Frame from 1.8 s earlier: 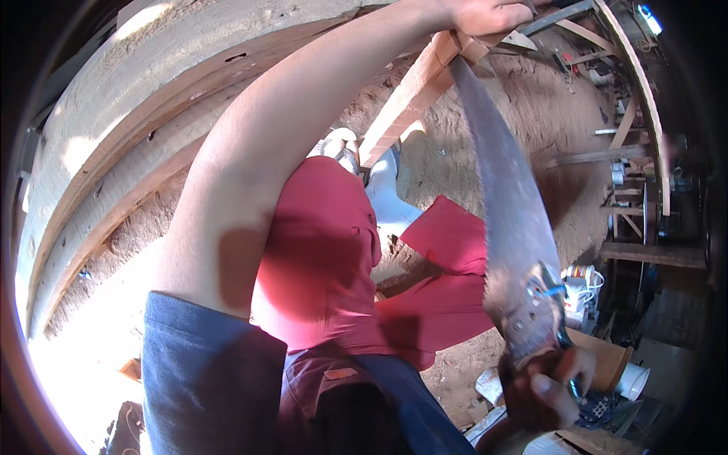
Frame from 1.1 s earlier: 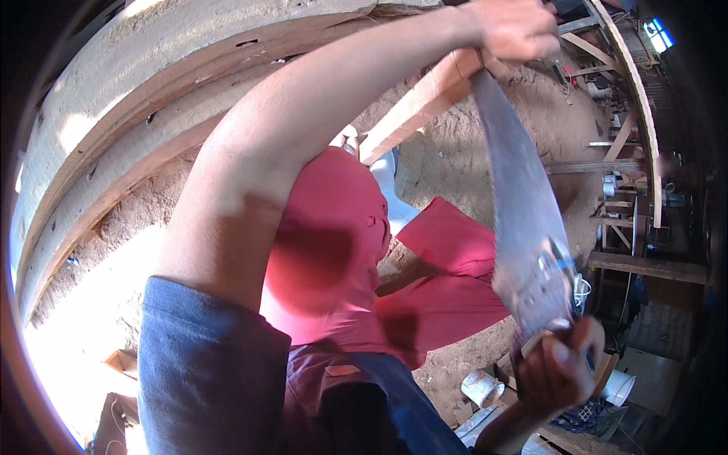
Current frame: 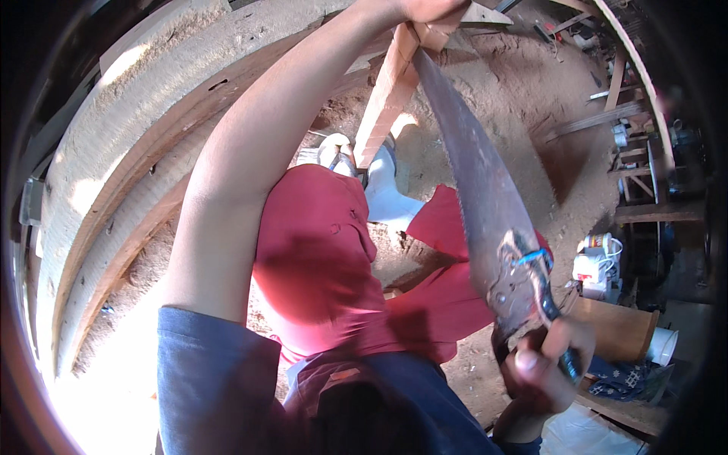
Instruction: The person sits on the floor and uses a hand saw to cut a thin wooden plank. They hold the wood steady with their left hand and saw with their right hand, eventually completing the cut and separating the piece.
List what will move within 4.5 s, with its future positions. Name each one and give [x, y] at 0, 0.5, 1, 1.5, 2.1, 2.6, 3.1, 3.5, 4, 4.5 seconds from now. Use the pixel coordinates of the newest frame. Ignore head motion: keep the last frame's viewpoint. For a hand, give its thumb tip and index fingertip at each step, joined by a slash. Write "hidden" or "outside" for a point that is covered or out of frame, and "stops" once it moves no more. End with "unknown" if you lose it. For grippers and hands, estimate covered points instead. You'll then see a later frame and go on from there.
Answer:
hand saw: [496, 227] [487, 214] [510, 224] [528, 228] [552, 284] [561, 142] [492, 91] [480, 87] [494, 80] [510, 95]
thin wooden plank with cross cuts: [389, 91] [389, 93] [410, 99] [409, 95] [398, 84] [436, 86] [426, 57] [390, 51] [405, 51] [321, 76]
left hand: outside outside [483, 24]/[491, 16] [472, 10]/[481, 3] outside [490, 16]/outside outside outside outside outside
right hand: [516, 366]/[546, 354] [500, 331]/[526, 342] [524, 323]/[546, 339] [564, 356]/[576, 364] [570, 374]/[576, 372] [573, 116]/[558, 117] [505, 77]/[488, 74] [492, 74]/[477, 74] [498, 75]/[482, 77] [517, 89]/[500, 95]

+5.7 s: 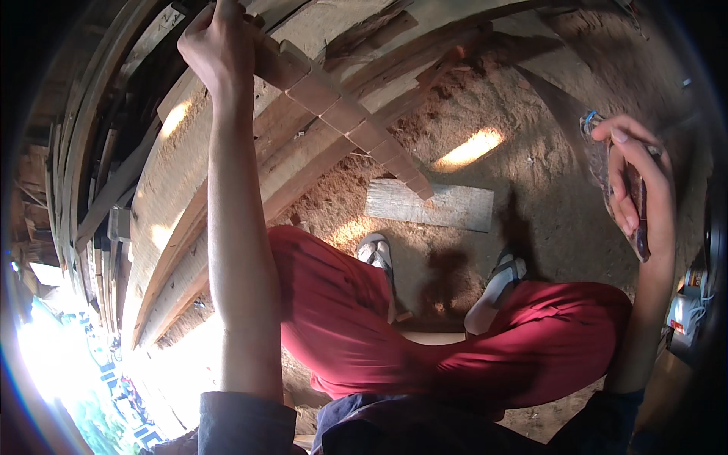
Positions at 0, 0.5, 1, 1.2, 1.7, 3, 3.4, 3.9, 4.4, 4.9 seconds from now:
hand saw: [591, 146] [591, 143] [583, 142] [587, 145] [576, 140] [617, 155] [627, 151] [648, 157] [637, 155] [652, 143]
thin wooden plank with cross cuts: [345, 114] [338, 105] [336, 108] [335, 109] [332, 110] [308, 197] [310, 148] [438, 179] [428, 190] [441, 199]
left hand: outside/[244, 2] [226, 5]/[234, 14] [220, 13]/[226, 17] [220, 14]/[226, 19] [215, 21]/[223, 26] [177, 206]/[184, 194] [236, 37]/[258, 36] [525, 146]/[510, 152] [402, 203]/[402, 177] [380, 229]/[388, 201]
right hand: [621, 129]/[598, 139] [627, 131]/[604, 138] [626, 131]/[600, 139] [629, 133]/[603, 140] [618, 124]/[593, 136] [631, 128]/[609, 133] [643, 125]/[622, 126] [660, 134]/[639, 137] [648, 126]/[630, 129] [675, 125]/[657, 93]

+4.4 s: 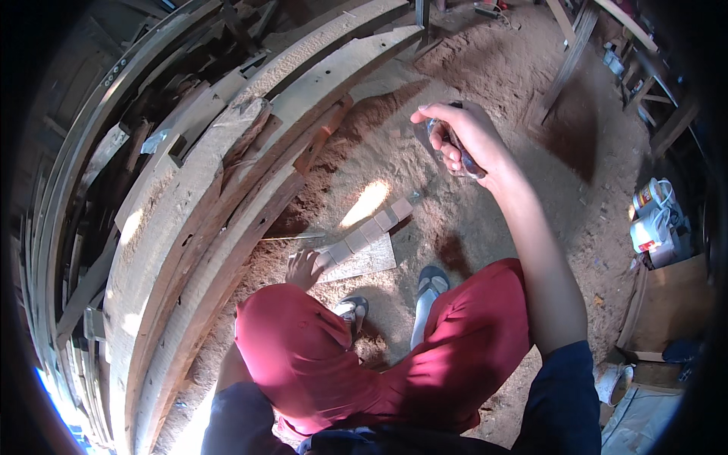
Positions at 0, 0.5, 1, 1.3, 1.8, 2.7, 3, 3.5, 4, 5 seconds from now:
hand saw: [432, 136] [434, 119] [468, 202] [409, 254] [409, 285] [411, 289] [411, 281] [423, 283] [427, 291] [415, 296]
left hand: [321, 271]/[315, 250] [308, 296]/[306, 271] [299, 309]/[290, 287] [295, 304]/[285, 286] [293, 274]/[284, 251] [362, 259]/[352, 242] [361, 258]/[352, 243] [360, 258]/[353, 242] [360, 260]/[354, 244] [355, 250]/[346, 239]
right hand: [426, 110]/[419, 123] [433, 90]/[429, 79] [491, 234]/[494, 213] [457, 320]/[462, 298] [443, 338]/[445, 332] [442, 353]/[456, 330] [447, 351]/[458, 331] [453, 354]/[461, 338] [454, 357]/[460, 345] [452, 350]/[455, 342]

